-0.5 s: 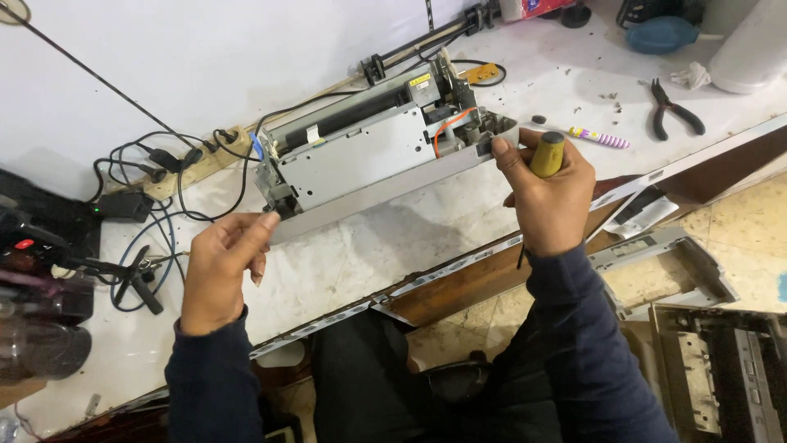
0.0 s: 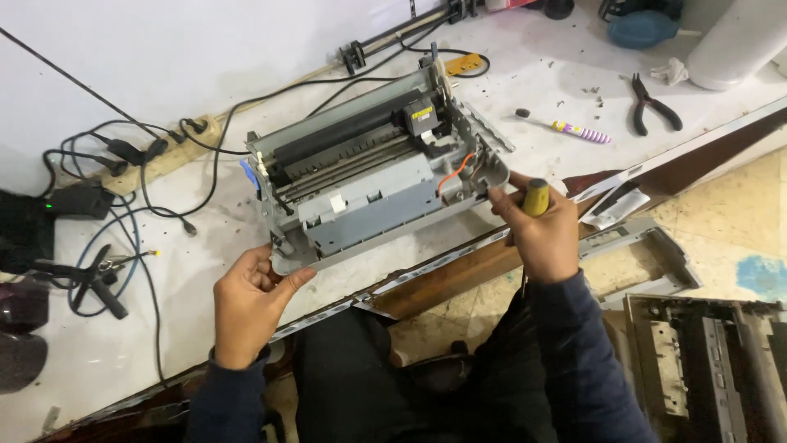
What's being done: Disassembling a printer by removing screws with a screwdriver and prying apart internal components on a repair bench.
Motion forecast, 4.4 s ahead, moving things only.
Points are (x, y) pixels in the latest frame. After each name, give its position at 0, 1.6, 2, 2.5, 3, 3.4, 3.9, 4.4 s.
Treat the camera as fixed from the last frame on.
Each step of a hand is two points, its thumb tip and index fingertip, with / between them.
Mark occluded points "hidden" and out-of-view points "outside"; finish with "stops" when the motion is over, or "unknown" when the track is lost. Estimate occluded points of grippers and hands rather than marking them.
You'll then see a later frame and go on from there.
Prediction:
open grey printer chassis: (369, 170) (351, 190) stops
yellow-handled screwdriver: (534, 204) (494, 153) (485, 153) (492, 165) stops
thin notched metal strip: (489, 130) (489, 130) (489, 130) (489, 130) (496, 124) (500, 142) (399, 247) (373, 268)
left hand: (308, 271)/(272, 257) (311, 279)/(285, 249) (317, 283)/(288, 252) (315, 277)/(286, 252) (316, 288)/(278, 252) (310, 279)/(280, 252) (303, 293)/(269, 264) (327, 289)/(320, 271)
right hand: (489, 191)/(506, 176) (484, 161)/(500, 151) (489, 149)/(496, 150) (508, 145)/(516, 128) (516, 132)/(523, 139) (533, 164)/(534, 168) (442, 247)/(441, 235) (417, 272)/(413, 240)

